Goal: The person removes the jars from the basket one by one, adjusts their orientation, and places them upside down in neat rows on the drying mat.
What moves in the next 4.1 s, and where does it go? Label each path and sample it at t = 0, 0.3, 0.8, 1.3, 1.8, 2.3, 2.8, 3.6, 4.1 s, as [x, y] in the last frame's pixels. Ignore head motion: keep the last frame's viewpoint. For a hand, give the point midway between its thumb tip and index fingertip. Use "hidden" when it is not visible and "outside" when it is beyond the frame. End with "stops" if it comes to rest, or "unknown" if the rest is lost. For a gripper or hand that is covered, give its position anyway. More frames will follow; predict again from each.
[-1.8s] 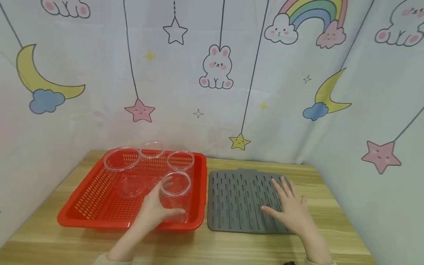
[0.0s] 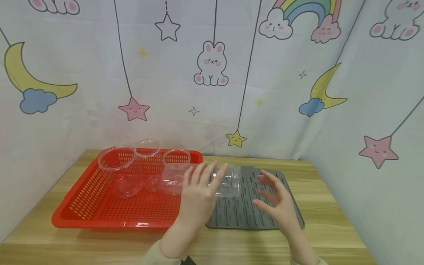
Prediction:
tall clear plastic jar: [201, 180] [211, 185] [214, 188] [230, 178] [237, 170] [232, 173] [230, 175] [244, 172] [252, 164]
left hand: [217, 174] [227, 182] [229, 186] [211, 173] [193, 160] [200, 162] [199, 162] [216, 159] [236, 153]
right hand: [252, 184] [245, 187] [243, 189] [254, 184] [260, 180] [256, 181] [253, 181] [266, 178] [286, 180]

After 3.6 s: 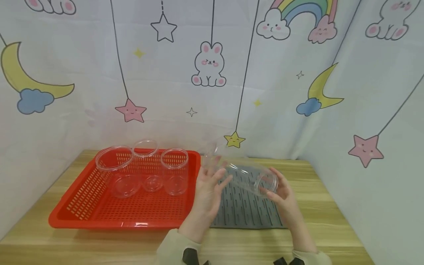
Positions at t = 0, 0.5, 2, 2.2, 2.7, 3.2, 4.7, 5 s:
tall clear plastic jar: [241, 172] [248, 163] [276, 169] [277, 169] [279, 170] stops
left hand: [214, 159] [233, 153] [270, 157] [272, 158] [274, 158] [276, 156] [266, 158] [251, 155]
right hand: [263, 177] [283, 179] [290, 200] stops

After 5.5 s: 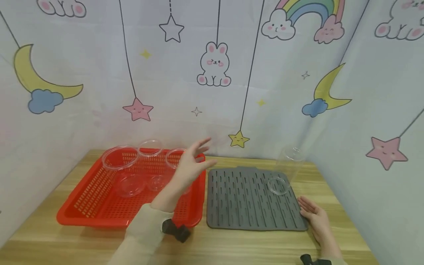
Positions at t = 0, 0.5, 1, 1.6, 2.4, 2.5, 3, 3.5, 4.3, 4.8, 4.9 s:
wide clear plastic jar: [125, 172] [125, 172] [125, 172] [125, 172] [125, 170] [124, 169] [116, 162] [121, 148] [164, 158] [195, 169] [200, 171]
left hand: [210, 148] [141, 140] [113, 148] [110, 161] [117, 160] [116, 159] [110, 150] [116, 140] [176, 156] [209, 167] [213, 170]
right hand: [295, 201] [296, 201] [295, 201] [295, 201] [296, 201] [295, 201] [296, 197] [301, 182] [267, 179] [238, 177] [236, 177]

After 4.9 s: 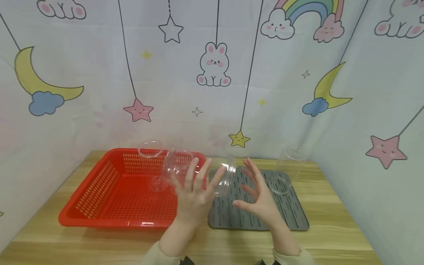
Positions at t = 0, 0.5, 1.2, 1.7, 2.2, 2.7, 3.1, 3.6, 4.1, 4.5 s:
wide clear plastic jar: [199, 172] [211, 179] [219, 176] [225, 169] [226, 165] [220, 174] [219, 174] [225, 166] [230, 162] [245, 166]
left hand: [212, 170] [219, 179] [224, 186] [188, 163] [184, 164] [192, 163] [193, 162] [201, 158] [220, 160] [239, 164]
right hand: [235, 178] [232, 180] [236, 178] [243, 174] [242, 173] [238, 175] [238, 174] [256, 174] [285, 188] [298, 193]

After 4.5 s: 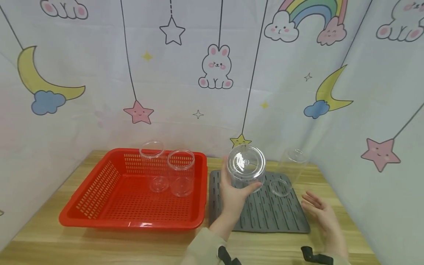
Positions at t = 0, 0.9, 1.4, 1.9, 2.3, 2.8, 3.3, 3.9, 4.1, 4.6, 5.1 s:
wide clear plastic jar: [246, 169] [258, 173] stops
left hand: [240, 166] [251, 165] [254, 164] [255, 164] [254, 163] [255, 163] [254, 162] [254, 161] [253, 162] [244, 149] [192, 130]
right hand: [298, 196] [296, 203] stops

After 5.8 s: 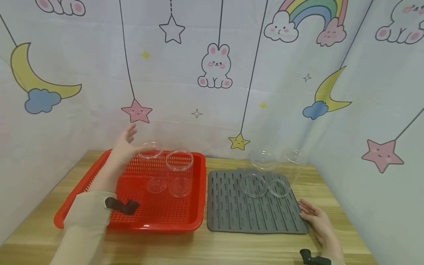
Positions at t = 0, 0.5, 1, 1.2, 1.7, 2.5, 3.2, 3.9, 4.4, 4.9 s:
slim clear plastic jar: [153, 168] [153, 168] [152, 167] [150, 165] [142, 155] [172, 158] [197, 170] [208, 176] [216, 173] [227, 164]
left hand: [143, 133] [150, 150] [154, 154] [151, 150] [145, 139] [189, 151] [220, 167] [228, 176] [229, 182] [186, 154]
right hand: [294, 204] [294, 204] [294, 204] [295, 204] [302, 191] [282, 173] [247, 179] [234, 183] [240, 181] [250, 177]

